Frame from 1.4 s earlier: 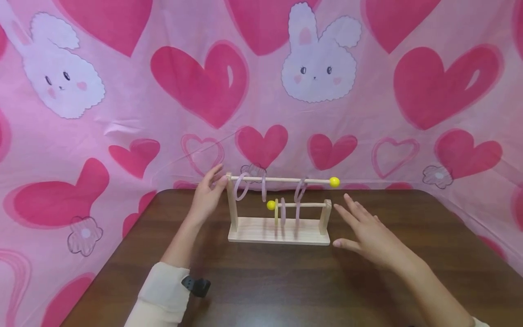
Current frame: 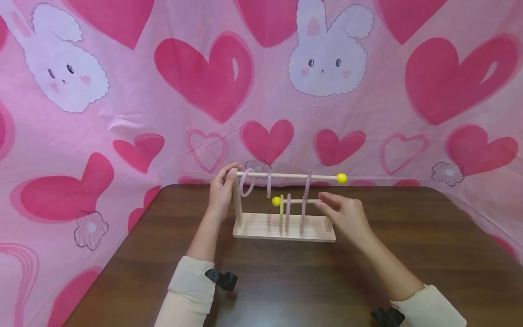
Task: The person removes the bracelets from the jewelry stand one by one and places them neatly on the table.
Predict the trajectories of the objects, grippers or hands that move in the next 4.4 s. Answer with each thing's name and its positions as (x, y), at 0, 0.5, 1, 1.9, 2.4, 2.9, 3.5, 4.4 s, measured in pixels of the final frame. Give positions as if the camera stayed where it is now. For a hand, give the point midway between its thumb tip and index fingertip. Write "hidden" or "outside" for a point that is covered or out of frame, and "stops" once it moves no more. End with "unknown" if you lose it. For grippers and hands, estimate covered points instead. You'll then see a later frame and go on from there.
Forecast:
translucent lilac bangle: (307, 185) (307, 185) (308, 185) (309, 187) (310, 186) (312, 184) (320, 181) (337, 182)
right hand: (319, 200) (311, 193) (308, 192) (304, 197) (308, 194) (311, 192) (320, 190) (337, 189)

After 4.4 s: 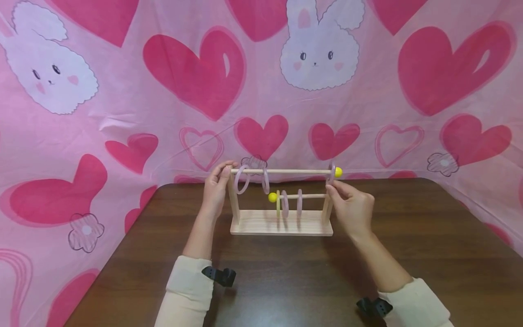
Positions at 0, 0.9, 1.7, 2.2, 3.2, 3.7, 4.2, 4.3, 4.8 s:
translucent lilac bangle: (331, 176) (345, 173) (344, 163) (317, 178) (275, 221) (262, 250) (262, 265) (261, 268) (260, 274)
right hand: (331, 184) (344, 181) (351, 175) (327, 185) (288, 223) (274, 248) (274, 262) (274, 264) (272, 269)

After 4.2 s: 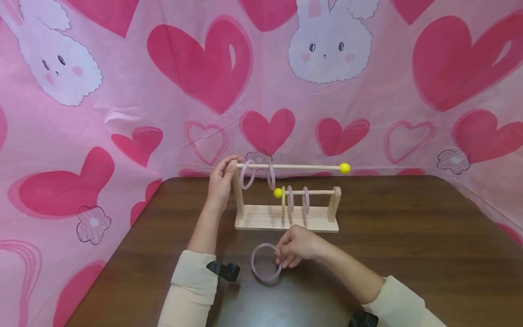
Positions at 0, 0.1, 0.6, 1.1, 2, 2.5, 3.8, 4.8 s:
right hand: (279, 259) (279, 261) (277, 266) (274, 263) (279, 253) (280, 240) (280, 213) (278, 193)

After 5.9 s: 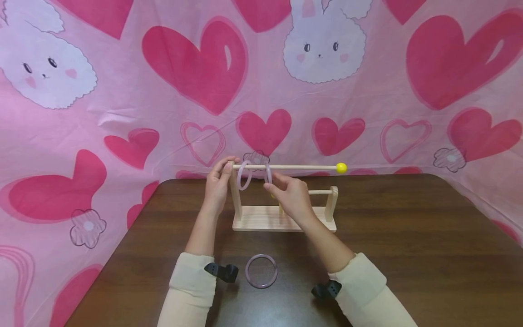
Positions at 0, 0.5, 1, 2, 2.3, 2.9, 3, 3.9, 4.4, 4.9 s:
translucent lilac bangle: (268, 177) (268, 177) (268, 178) (275, 172) (278, 173) (289, 172) (291, 172) (307, 170) (317, 168) (326, 166)
right hand: (267, 179) (264, 183) (266, 184) (274, 180) (277, 180) (288, 179) (290, 179) (306, 176) (315, 174) (324, 174)

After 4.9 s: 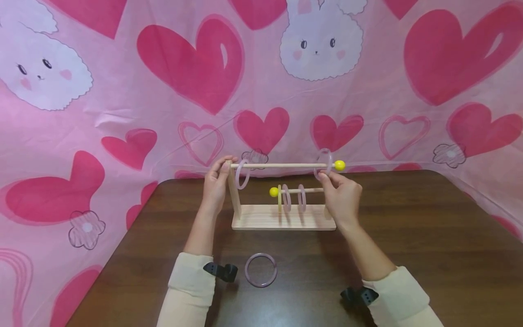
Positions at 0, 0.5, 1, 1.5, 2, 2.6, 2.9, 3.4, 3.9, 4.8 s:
translucent lilac bangle: (324, 164) (333, 169) (342, 169) (359, 159) (355, 152) (326, 174) (314, 187) (301, 207) (296, 229) (295, 259)
right hand: (322, 172) (331, 173) (341, 173) (358, 166) (357, 164) (335, 183) (325, 192) (312, 210) (307, 230) (305, 256)

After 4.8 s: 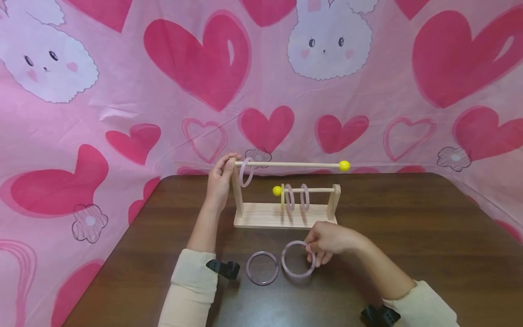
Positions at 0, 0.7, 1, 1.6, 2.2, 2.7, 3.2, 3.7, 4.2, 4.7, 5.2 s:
right hand: (307, 256) (307, 258) (309, 257) (312, 254) (298, 215) (285, 194) (258, 184) (245, 187) (247, 187) (257, 181) (261, 179)

